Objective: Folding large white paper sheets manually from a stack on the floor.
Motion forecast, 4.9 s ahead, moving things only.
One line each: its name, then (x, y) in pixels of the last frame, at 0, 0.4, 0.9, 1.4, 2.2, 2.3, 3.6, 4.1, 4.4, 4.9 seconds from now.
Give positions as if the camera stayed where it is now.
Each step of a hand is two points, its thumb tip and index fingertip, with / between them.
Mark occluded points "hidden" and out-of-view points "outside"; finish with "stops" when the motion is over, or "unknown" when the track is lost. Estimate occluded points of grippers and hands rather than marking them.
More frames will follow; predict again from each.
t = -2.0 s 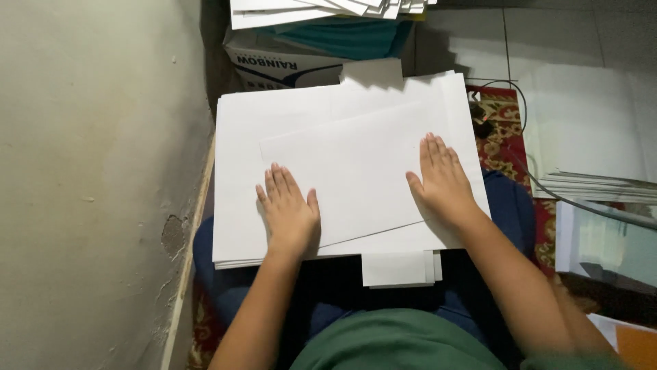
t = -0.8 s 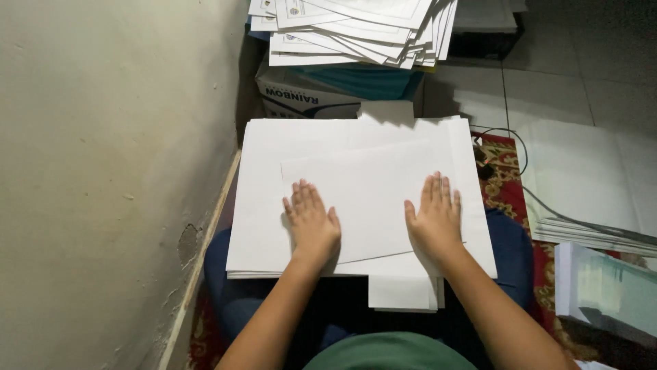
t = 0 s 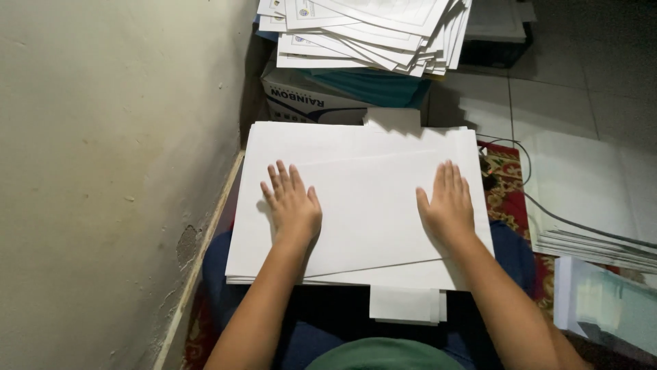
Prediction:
white paper folder sheet with printed cover: (370, 213) (371, 213) (374, 193) (352, 237) (351, 300) (348, 251) (370, 26) stops
left hand: (313, 191)/(291, 170) (332, 250)/(319, 221) (319, 252)/(321, 227) (301, 253)/(299, 236) (295, 208)/(313, 226) (273, 209)/(312, 215) (323, 232)/(331, 224) (323, 228)/(331, 222) (320, 231)/(327, 225) (354, 258)/(357, 244)
right hand: (416, 190)/(439, 169) (425, 243)/(454, 224) (461, 225)/(451, 217) (455, 245)/(442, 243) (435, 245)/(419, 245) (432, 249)/(431, 235) (415, 66)/(406, 70) unknown

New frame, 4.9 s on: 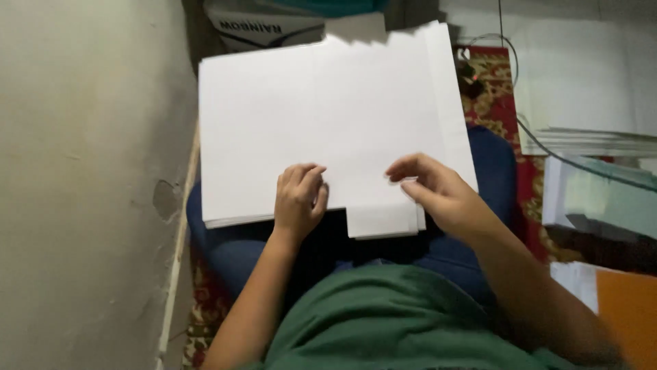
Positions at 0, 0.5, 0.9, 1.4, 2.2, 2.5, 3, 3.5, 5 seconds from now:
white paper folder sheet with printed cover: (331, 125) (331, 125) (331, 125) (332, 124) (331, 126) (332, 129) (333, 130) (335, 131) (279, 126)
left hand: (323, 183)/(325, 169) (357, 249)/(356, 174) (357, 250)/(356, 178) (344, 191)/(337, 159) (358, 206)/(358, 179) (359, 207)/(357, 173) (353, 190)/(358, 173) (365, 211)/(357, 170) (340, 195)/(351, 176)
right hand: (405, 185)/(389, 170) (393, 239)/(384, 192) (386, 248)/(375, 196) (381, 176)/(383, 181) (374, 166)/(379, 138) (362, 163)/(365, 133) (356, 162)/(364, 127) (357, 162)/(367, 130) (386, 168)/(388, 145)

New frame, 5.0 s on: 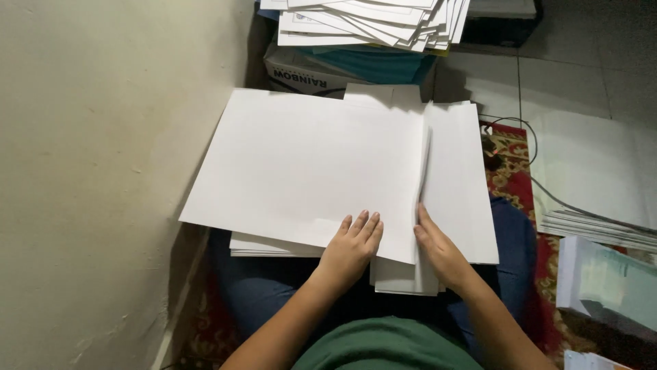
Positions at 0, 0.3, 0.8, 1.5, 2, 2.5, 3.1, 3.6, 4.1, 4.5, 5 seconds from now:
white paper folder sheet with printed cover: (318, 170) (314, 167) (313, 167) (312, 166) (314, 168) (322, 168) (376, 174) (370, 188) (365, 186) (369, 187) (363, 185)
left hand: (369, 244)/(382, 227) (379, 251)/(400, 230) (379, 251)/(398, 233) (380, 250)/(400, 233) (385, 252)/(400, 231) (368, 239)/(389, 231) (286, 179)/(282, 158) (331, 183)/(315, 159) (336, 174)/(324, 152) (340, 175)/(321, 153) (333, 172)/(317, 152)
right hand: (419, 226)/(421, 204) (405, 212)/(408, 185) (400, 233)/(412, 203) (404, 172)/(416, 145) (406, 139)/(418, 116) (470, 155)/(463, 142) (471, 168)/(463, 172) (411, 190)/(414, 180) (372, 155)/(390, 134) (402, 150)/(426, 130) (378, 155)/(389, 130)

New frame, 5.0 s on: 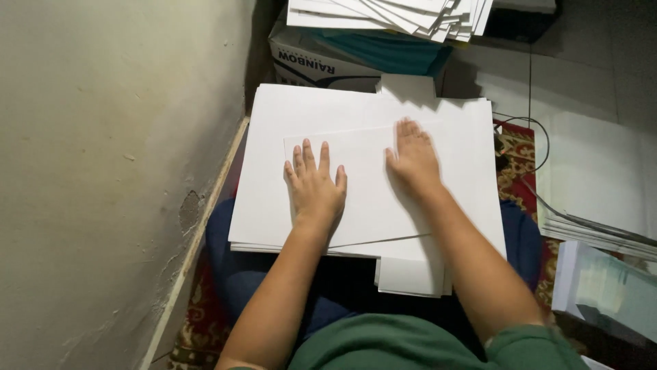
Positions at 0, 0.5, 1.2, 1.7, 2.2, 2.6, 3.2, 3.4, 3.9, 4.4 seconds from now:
left hand: (341, 168)/(324, 146) (342, 169)/(313, 148) (326, 172)/(302, 149) (327, 162)/(298, 142) (343, 152)/(329, 130) (321, 191)/(296, 168) (346, 148)/(336, 126) (325, 148)/(303, 128) (322, 189)/(298, 166) (342, 147)/(322, 127)
right hand: (386, 151)/(399, 125) (428, 174)/(447, 149) (416, 156)/(437, 132) (425, 166)/(446, 144) (368, 144)/(385, 118) (435, 171)/(460, 150) (367, 147)/(380, 121) (404, 132)/(423, 113) (416, 185)/(440, 161) (370, 140)/(386, 117)

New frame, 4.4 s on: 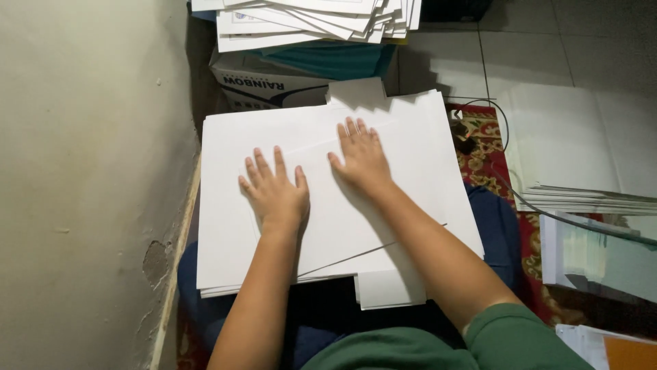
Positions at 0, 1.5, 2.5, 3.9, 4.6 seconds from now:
white paper folder sheet with printed cover: (337, 203) (339, 202) (356, 211) (315, 94) hidden
left hand: (298, 168)/(276, 151) (306, 170)/(281, 152) (315, 232)/(293, 202) (325, 230)/(314, 195) (345, 239)/(352, 221)
right hand: (328, 155)/(340, 127) (366, 146)/(384, 123) (428, 197)/(445, 177) (402, 155)/(403, 119) (403, 179)/(400, 171)

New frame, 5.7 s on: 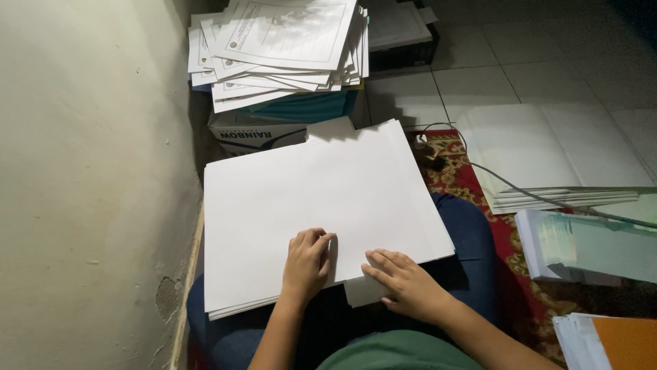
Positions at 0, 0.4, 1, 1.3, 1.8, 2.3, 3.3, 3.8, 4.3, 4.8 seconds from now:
white paper folder sheet with tabs: (320, 211) (321, 212) (318, 206) (318, 206) (320, 205) (321, 205) (316, 203) (319, 205) (315, 202) (292, 205)
left hand: (325, 253)/(334, 236) (327, 252)/(333, 235) (349, 251)/(342, 223) (348, 245)/(337, 219) (347, 245)/(338, 219) (345, 247)/(338, 219) (350, 249)/(344, 223) (367, 267)/(358, 236) (380, 263)/(363, 235) (363, 259)/(369, 233)
right hand: (385, 299)/(363, 268) (390, 297)/(373, 278) (380, 237)/(379, 232) (367, 241)/(363, 216) (358, 246)/(356, 218) (348, 241)/(352, 210) (347, 228)/(344, 202) (407, 211)/(436, 192) (412, 221)/(418, 201) (404, 231)/(397, 207)

